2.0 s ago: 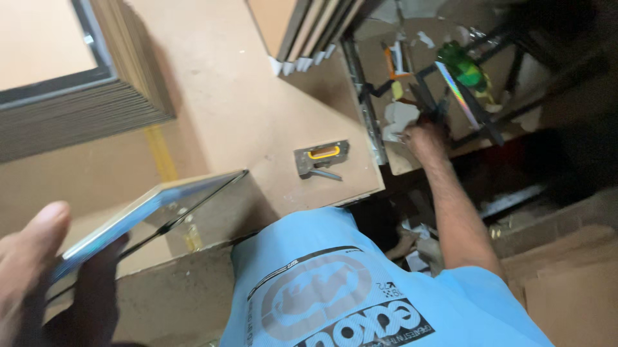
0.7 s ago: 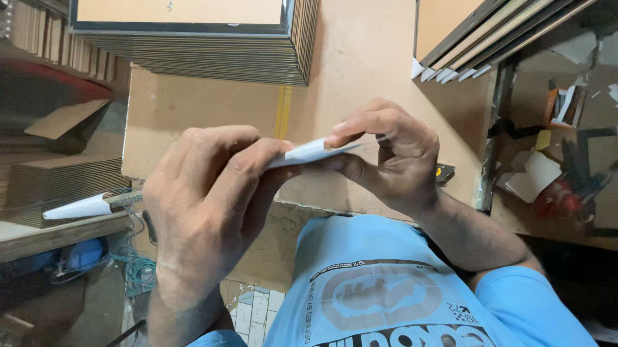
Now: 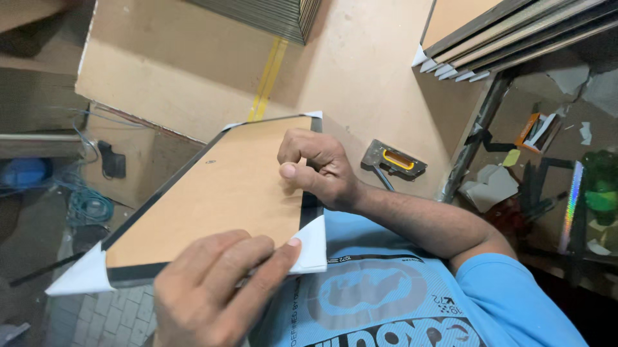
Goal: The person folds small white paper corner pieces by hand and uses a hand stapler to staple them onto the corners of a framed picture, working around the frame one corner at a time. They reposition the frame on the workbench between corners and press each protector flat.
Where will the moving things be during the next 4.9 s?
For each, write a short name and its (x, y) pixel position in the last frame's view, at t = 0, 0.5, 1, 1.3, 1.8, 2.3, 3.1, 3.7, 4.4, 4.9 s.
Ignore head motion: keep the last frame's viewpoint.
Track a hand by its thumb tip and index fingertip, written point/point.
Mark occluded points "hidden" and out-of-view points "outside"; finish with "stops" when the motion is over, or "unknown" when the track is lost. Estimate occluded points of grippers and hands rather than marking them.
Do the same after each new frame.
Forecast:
black calligraphy picture frame: (220, 198) (246, 136) (262, 151) (265, 156) (260, 148) (196, 175) outside outside outside outside
metal hand stapler with yellow grip: (393, 162) (375, 160) (389, 174) (364, 172) (381, 166) (415, 156) stops
white paper corner protector: (310, 248) (335, 160) (338, 167) (338, 166) (332, 168) (292, 183) outside hidden hidden hidden
left hand: (271, 275)/(293, 238) (342, 173)/(341, 177) (343, 177)/(338, 161) (342, 175)/(338, 160) (328, 196)/(318, 165) (220, 260)/(233, 233) (191, 100)/(184, 80) (247, 138)/(231, 84) outside outside
right hand: (286, 170)/(296, 176) (366, 183)/(376, 153) (374, 184)/(391, 182) (348, 182)/(366, 179) (359, 175)/(377, 172) (310, 143)/(314, 106) (452, 75)/(522, 70) outside (345, 124)/(350, 113) (316, 121)/(321, 112)

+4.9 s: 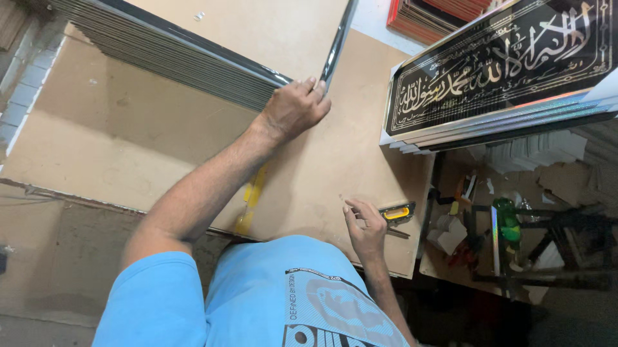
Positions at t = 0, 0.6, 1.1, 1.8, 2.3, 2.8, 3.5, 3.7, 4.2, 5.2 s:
black calligraphy picture frame: (232, 31) (301, 151) (285, 212) (343, 227) (329, 221) (325, 222) (324, 234) (323, 236) (298, 228) (237, 219)
metal hand stapler with yellow grip: (396, 215) (396, 215) (396, 215) (396, 215) (396, 215) (396, 215) (396, 215) (396, 215) (396, 225) (354, 235)
white paper corner protector: hidden hidden (473, 244) (483, 244) (470, 228) (395, 225) (385, 237) (377, 239) (382, 222) (342, 217)
left hand: (320, 102)/(319, 100) (275, 209)/(287, 200) (276, 213)/(280, 203) (387, 238)/(397, 229) (388, 231)/(396, 223) (391, 233)/(399, 212) (396, 245)/(398, 235) (394, 251)/(402, 233) (381, 236)/(386, 225) (345, 232)/(341, 221)
right hand: (346, 209)/(349, 200) (401, 217)/(394, 203) (385, 217)/(365, 234) (458, 252)/(467, 241) (468, 241)/(468, 241) (385, 231)/(389, 229) (385, 234)/(384, 233) (386, 233)/(371, 230) (393, 237)/(407, 216) (350, 240)/(363, 243)

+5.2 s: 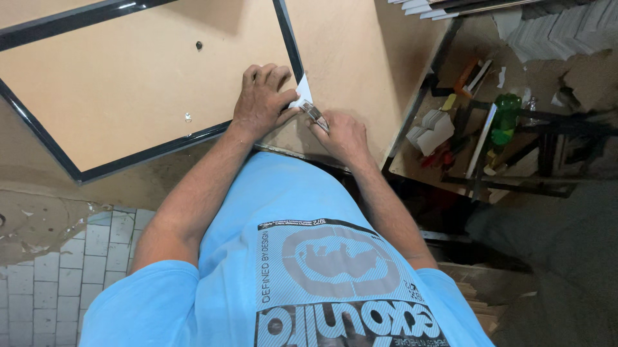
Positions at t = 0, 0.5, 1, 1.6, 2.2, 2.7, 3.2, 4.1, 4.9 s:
black calligraphy picture frame: (145, 82) (147, 78) (157, 72) (157, 72) (123, 87) (285, 108) (269, 100) (170, 51) (180, 132)
metal hand stapler with yellow grip: (315, 117) (322, 116) (338, 116) (339, 123) (368, 119) (379, 123) (384, 126) stops
white paper corner protector: (302, 93) (299, 90) (299, 90) (299, 90) (315, 69) (362, 82) hidden hidden hidden
white paper corner protector: hidden hidden hidden hidden hidden (463, 139) (456, 134) outside (590, 160)
left hand: (300, 113)/(295, 96) (263, 97)/(249, 54) outside outside (1, 171)/(15, 173) (269, 162)/(302, 141) unknown
right hand: (305, 122)/(322, 128) (317, 119)/(328, 125) (325, 116)/(340, 104) (316, 112)/(322, 107) (295, 104)/(291, 88) (370, 107)/(393, 86) (437, 137)/(438, 131) (454, 60)/(486, 37) (437, 112)/(452, 90)

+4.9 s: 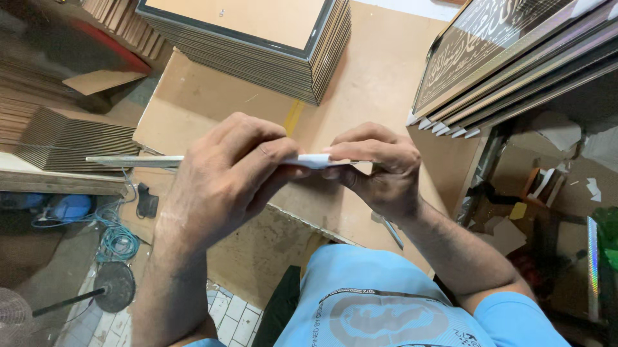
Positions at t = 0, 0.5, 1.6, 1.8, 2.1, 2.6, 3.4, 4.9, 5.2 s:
black calligraphy picture frame: (174, 162) (242, 219) (286, 191) (286, 191) (287, 191) (278, 172) (301, 180) (264, 162) (267, 165)
metal hand stapler with yellow grip: (388, 227) (388, 227) (380, 217) (373, 216) (377, 217) (424, 217) stops
white paper corner protector: (317, 160) (316, 250) (344, 208) (344, 206) (344, 207) (348, 205) hidden hidden hidden
white paper corner protector: hidden hidden hidden hidden hidden (465, 239) (515, 238) (381, 179) (381, 195)
left hand: (295, 171)/(291, 150) (303, 271)/(307, 243) (354, 219)/(348, 203) (353, 217)/(348, 202) (355, 218)/(347, 204) (260, 199)/(237, 190) (289, 169)/(282, 166) (359, 182)/(358, 171) (363, 195)/(362, 184)
right hand: (330, 170)/(334, 155) (308, 194)/(313, 203) (371, 225)/(390, 225) (359, 223)/(379, 223) (357, 219)/(375, 220) (357, 230)/(352, 209) (477, 252)/(510, 235) (370, 194)/(377, 191) (374, 191)/(371, 193)

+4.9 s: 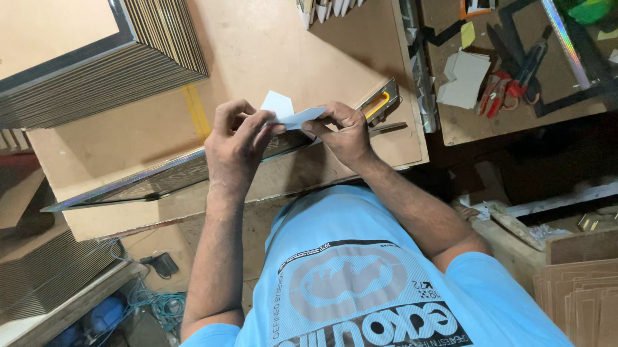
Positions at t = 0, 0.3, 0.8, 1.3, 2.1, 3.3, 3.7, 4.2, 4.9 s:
black calligraphy picture frame: (179, 178) (183, 180) (184, 191) (243, 171) (242, 176) (217, 202) (209, 181) (168, 171) (127, 199)
metal hand stapler with yellow grip: (379, 106) (379, 106) (393, 101) (393, 131) (364, 133) (390, 98) stops
white paper corner protector: hidden hidden hidden (166, 207) (168, 204) hidden hidden hidden outside
white paper corner protector: (290, 111) (301, 129) (300, 117) (342, 125) (336, 122) (289, 134) (286, 132) hidden hidden
white paper corner protector: hidden hidden (483, 70) (483, 70) (483, 70) (483, 70) (483, 70) (478, 68) (89, 150)
left hand: (280, 127)/(268, 117) (293, 137)/(282, 128) (305, 133)/(296, 122) (362, 130)/(352, 131) (360, 132)/(342, 116) (219, 255)/(196, 225) (219, 195)/(184, 162) (158, 162)/(121, 140) (168, 132)/(10, 98)
right hand: (306, 127)/(310, 119) (305, 122)/(305, 125) (353, 123)/(358, 95) (398, 139)/(403, 128) (364, 135)/(385, 129) (347, 120)/(350, 88) (475, 93)/(479, 73) (486, 63)/(492, 61) (251, 99)/(253, 75)

